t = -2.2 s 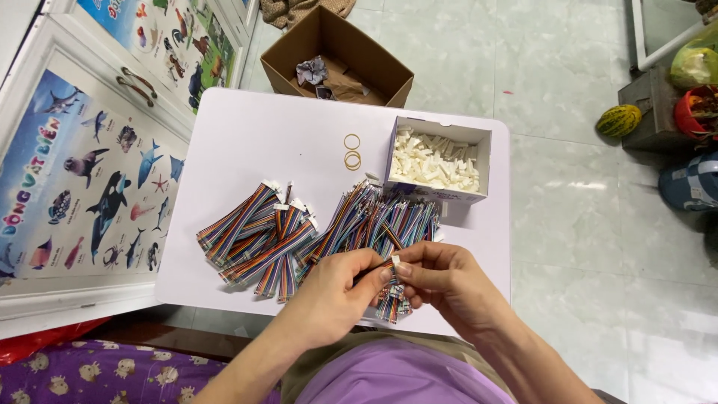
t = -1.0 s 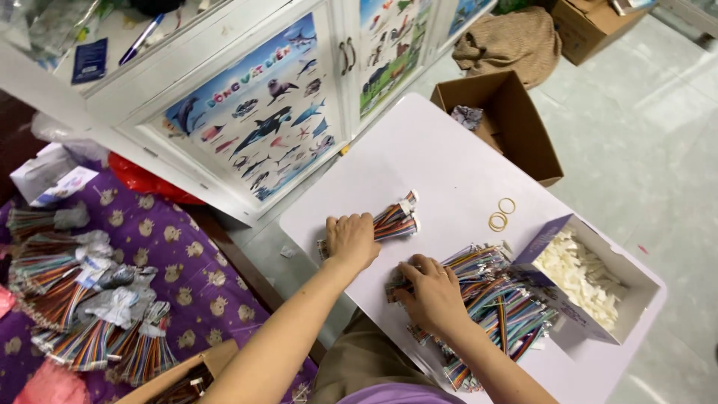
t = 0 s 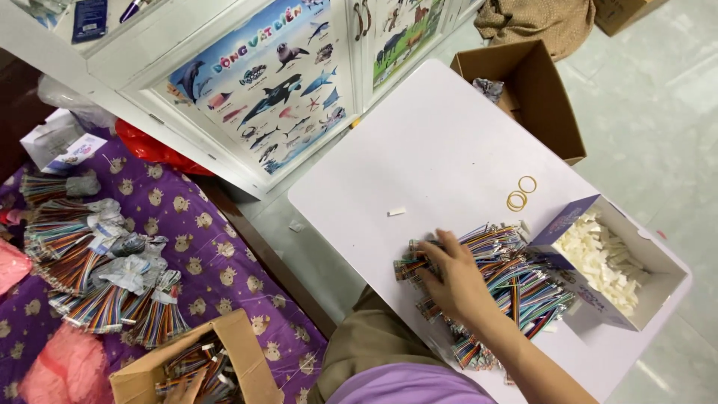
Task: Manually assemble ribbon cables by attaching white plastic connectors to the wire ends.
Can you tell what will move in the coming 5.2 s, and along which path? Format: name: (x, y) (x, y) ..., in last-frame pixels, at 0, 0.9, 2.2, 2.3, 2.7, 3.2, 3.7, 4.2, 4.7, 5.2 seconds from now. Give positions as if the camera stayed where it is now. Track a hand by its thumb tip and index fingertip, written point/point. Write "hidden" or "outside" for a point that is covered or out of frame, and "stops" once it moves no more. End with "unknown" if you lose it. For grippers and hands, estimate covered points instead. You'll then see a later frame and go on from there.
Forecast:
rainbow ribbon cable: hidden hidden (382, 267) (376, 262) (374, 275) (397, 219) (389, 222) (387, 227) (394, 291) (397, 308)
handful of white plastic connectors: hidden hidden (463, 200) (465, 199) (454, 227) (451, 252) (446, 284) (443, 292) (465, 301) (468, 266)
left hand: (213, 385)/(211, 354) (424, 290)/(408, 283) (380, 267)/(388, 253) (382, 277)/(382, 246) (385, 283)/(398, 265) (380, 254)/(381, 215) (399, 267)/(419, 268) (403, 273)/(414, 281) (400, 246)/(411, 258) (424, 285)/(431, 295)
right hand: (421, 274)/(420, 242) (443, 195)/(454, 189) (449, 178)/(445, 169) (450, 176)/(445, 170) (451, 189)/(439, 201) (415, 266)/(416, 279) (409, 281)/(406, 292) (408, 288)/(402, 297) (426, 308)/(418, 318) (428, 251)/(418, 270)

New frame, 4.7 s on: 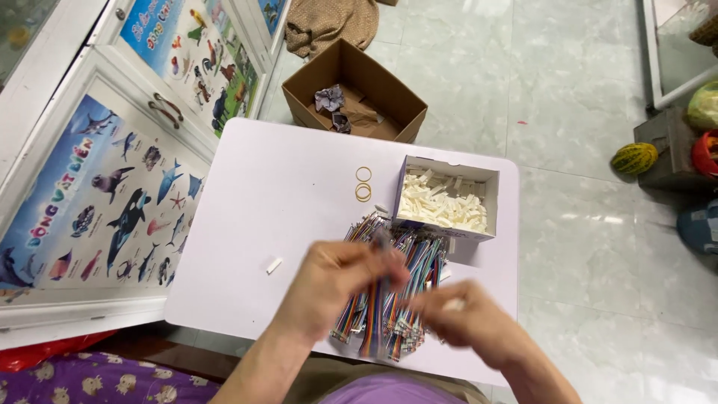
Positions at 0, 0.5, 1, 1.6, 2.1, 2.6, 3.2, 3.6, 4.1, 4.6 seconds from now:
rainbow ribbon cable: (376, 294) (380, 312) (381, 317) (378, 332) (362, 310) (366, 316) (360, 302) (364, 307) (350, 315) (342, 316)
handful of white plastic connectors: (451, 305) (453, 271) (457, 273) (449, 279) (436, 301) (423, 307) (432, 310) (439, 311) (447, 318) (445, 312)
white plastic connector: hidden hidden hidden hidden hidden hidden hidden (403, 274) (408, 291) (404, 286)
left hand: (382, 250)/(394, 262) (407, 288)/(414, 298) (404, 291)/(411, 302) (405, 298)/(412, 307) (384, 277)/(395, 287) (386, 281)/(397, 293) (381, 265)/(393, 272) (390, 274)/(400, 284) (391, 295)/(392, 308) (386, 297)/(387, 312)
right hand: (412, 312)/(404, 322) (413, 256)/(403, 274) (418, 255)/(407, 279) (404, 267)/(388, 283) (423, 263)/(404, 260) (400, 267)/(390, 267) (405, 278)/(393, 274) (411, 276)/(406, 275) (420, 290)/(410, 285) (420, 288)/(405, 281)

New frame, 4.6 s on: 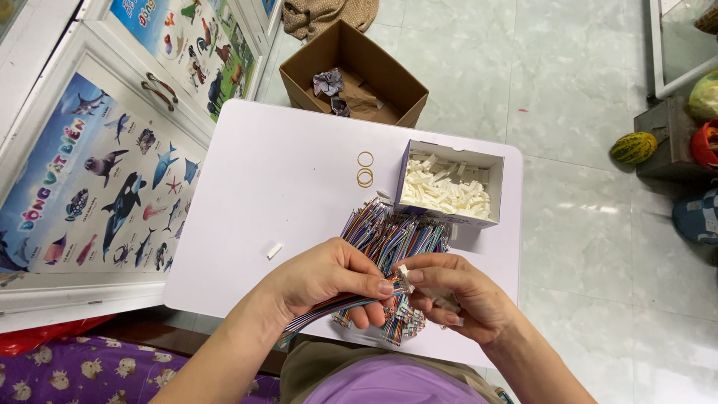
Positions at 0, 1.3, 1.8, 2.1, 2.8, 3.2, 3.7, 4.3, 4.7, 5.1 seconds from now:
rainbow ribbon cable: (342, 304) (340, 300) (346, 299) (346, 301) (345, 300) (351, 298) (354, 288) (356, 281) (351, 283) (298, 233)
handful of white plastic connectors: (444, 301) (445, 269) (437, 274) (439, 276) (434, 280) (440, 273) (442, 268) (442, 269) (438, 269) (442, 255)
white plastic connector: (404, 275) (402, 276) (397, 269) (398, 272) (392, 279) (398, 272) (402, 265) (404, 259) (397, 264) (337, 212)
left hand: (387, 285)/(387, 300) (390, 284)/(389, 294) (391, 281)/(387, 293) (390, 287)/(390, 299) (387, 281)/(385, 298) (387, 281)/(389, 299) (391, 274)/(386, 291) (392, 274)/(376, 288) (388, 284)/(381, 292) (335, 217)/(334, 224)
right hand: (420, 276)/(404, 270) (412, 275)/(405, 273) (402, 277)/(401, 273) (404, 281)/(402, 281) (403, 282)/(401, 280) (407, 277)/(404, 276) (409, 268)/(406, 269) (413, 264)/(406, 264) (404, 270)/(400, 267) (414, 243)/(414, 246)

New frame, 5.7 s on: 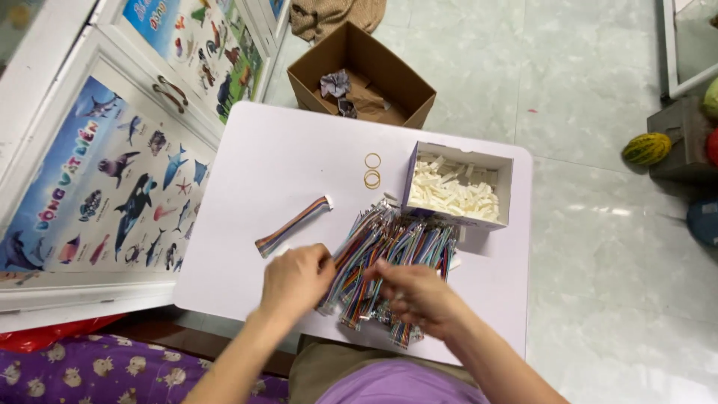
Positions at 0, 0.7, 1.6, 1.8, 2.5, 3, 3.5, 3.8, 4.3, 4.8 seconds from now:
rainbow ribbon cable: (368, 269) (394, 268) (398, 260) (384, 269) (389, 325) (372, 313) (373, 322) (372, 320) (349, 325) (347, 322)
handful of white plastic connectors: hidden hidden hidden hidden hidden hidden hidden hidden (458, 310) (453, 293)
white plastic connector: hidden hidden hidden hidden hidden hidden hidden (402, 279) (413, 282) (412, 289)
left hand: (336, 267)/(329, 268) (376, 261)/(404, 275) (401, 258)/(413, 259) (376, 224)/(392, 231) (421, 286)/(431, 290) (404, 273)/(413, 286) (402, 292)/(414, 298) (401, 293)/(411, 299) (401, 299)/(403, 313) (399, 302)/(398, 316)
right hand: (383, 263)/(372, 276) (415, 314)/(419, 336) (410, 317)/(408, 334) (411, 326)/(407, 343) (433, 262)/(413, 270) (433, 247)/(408, 256) (417, 263)/(407, 270) (421, 280)/(407, 292) (427, 284)/(413, 277) (423, 294)/(410, 286)

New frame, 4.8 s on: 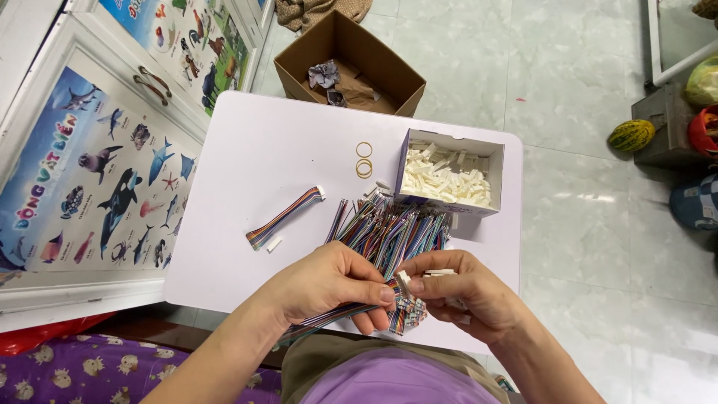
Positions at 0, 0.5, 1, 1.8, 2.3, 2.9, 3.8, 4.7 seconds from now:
rainbow ribbon cable: (339, 313) (344, 305) (339, 300) (345, 286) (323, 290) (272, 235) (284, 250) (275, 245)
rainbow ribbon cable: hidden hidden hidden hidden hidden hidden (382, 269) (365, 263)
handful of white plastic connectors: (444, 281) (439, 275) (422, 283) (428, 270) (421, 277) (453, 275) (440, 335) (429, 318)
white plastic connector: (404, 278) (401, 279) (388, 282) (394, 265) (387, 271) (314, 228) (318, 223) (307, 209)
left hand: (390, 292)/(390, 305) (391, 291)/(385, 302) (386, 293)/(376, 305) (383, 281)/(370, 294) (374, 276)/(375, 288) (320, 256)/(307, 228) (310, 241)/(311, 242) (356, 226)/(375, 235)
right hand: (415, 283)/(401, 276) (409, 288)/(403, 278) (391, 291)/(391, 283) (399, 276)/(395, 269) (392, 282)/(388, 275) (447, 228)/(426, 246) (400, 302)/(378, 319) (395, 321)/(395, 330)

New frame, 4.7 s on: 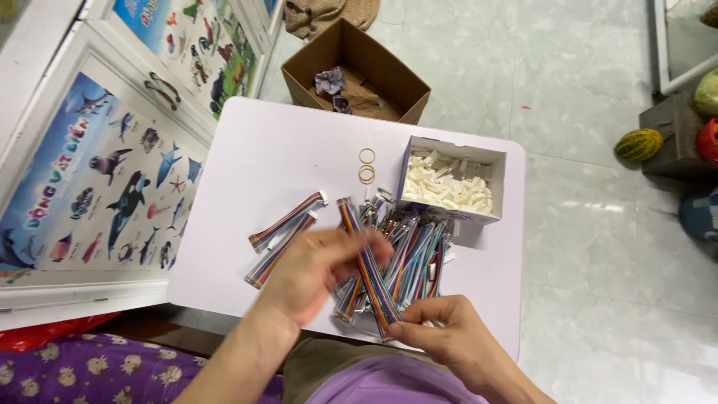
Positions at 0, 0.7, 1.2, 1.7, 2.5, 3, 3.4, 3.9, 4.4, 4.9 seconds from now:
rainbow ribbon cable: (368, 269) (376, 311) (375, 306) (376, 320) (353, 325) (357, 321) (353, 322) (336, 321) (332, 320) (330, 317)
handful of white plastic connectors: (432, 325) hidden hidden hidden (430, 296) (428, 293) (431, 318) (446, 306) (451, 309) (442, 293)
white plastic connector: hidden hidden hidden hidden hidden hidden (391, 272) (404, 285) stops
left hand: (360, 232)/(379, 242) (404, 273)/(415, 280) (403, 271)/(406, 288) (401, 279)/(411, 290) (390, 285)/(399, 296) (394, 290)/(404, 299) (395, 293)/(404, 301) (389, 298)/(391, 311) stops
right hand: (397, 328)/(397, 337) (416, 250)/(399, 264) (412, 252)/(406, 268) (412, 255)/(394, 256) (420, 263)/(386, 243) (411, 279)/(385, 258) (408, 275)/(388, 264) (418, 283)/(407, 278) (416, 289)/(407, 282) (413, 287)/(403, 279)

